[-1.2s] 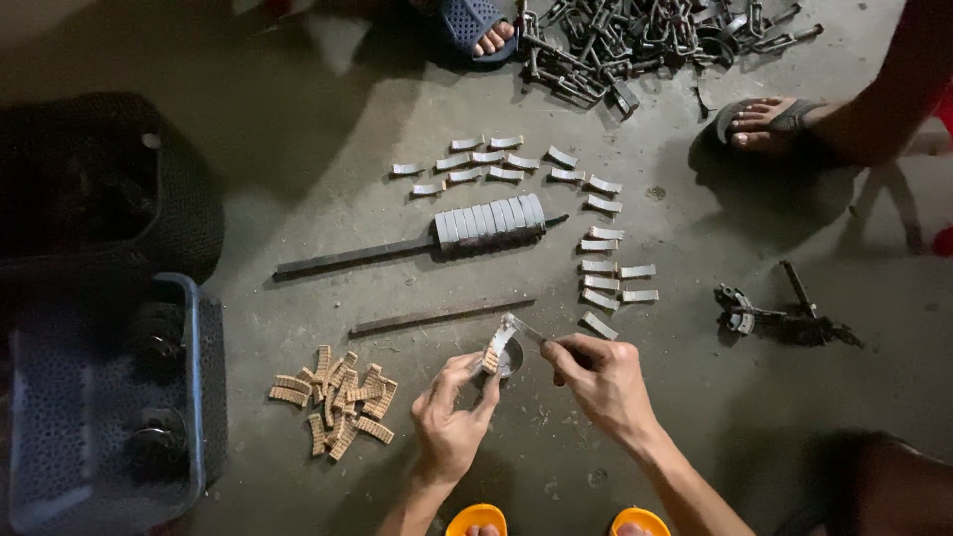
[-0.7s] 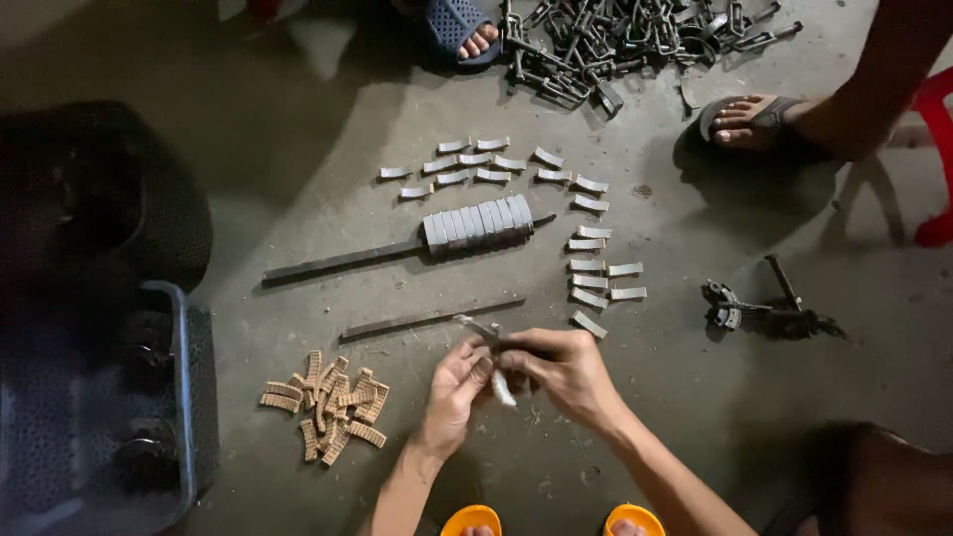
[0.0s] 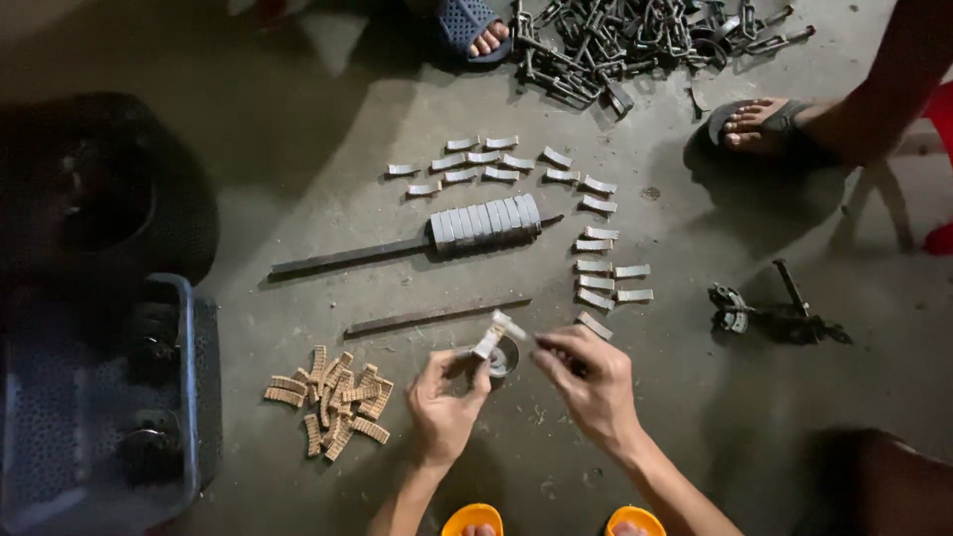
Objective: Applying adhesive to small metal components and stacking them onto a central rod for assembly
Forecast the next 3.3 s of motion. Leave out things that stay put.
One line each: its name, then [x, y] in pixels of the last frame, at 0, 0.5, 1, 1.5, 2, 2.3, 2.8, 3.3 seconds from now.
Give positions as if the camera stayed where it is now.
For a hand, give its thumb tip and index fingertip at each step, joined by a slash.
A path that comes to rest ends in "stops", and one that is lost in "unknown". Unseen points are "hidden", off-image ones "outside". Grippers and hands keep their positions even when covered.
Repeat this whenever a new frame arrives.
small curved tan pad: [490, 338] [489, 337] [491, 342] [495, 337] [620, 212] [637, 205] [630, 218] [630, 218]
thin metal adhesive spatula: [529, 339] [514, 355] [518, 360] [561, 309] [678, 286] [686, 295] [548, 353] [536, 365]
left hand: [488, 373]/[473, 352] [486, 371]/[470, 356] [489, 377]/[472, 365] [487, 374]/[476, 349] [607, 226]/[611, 211] [624, 215]/[625, 203] [505, 383]/[465, 322] [495, 387]/[494, 330]
right hand: [536, 359]/[535, 335] [531, 370]/[524, 376] [535, 379]/[529, 376] [576, 319]/[566, 336] [686, 303]/[670, 310] [695, 307]/[680, 317] [561, 370]/[559, 361] [559, 381]/[559, 376]

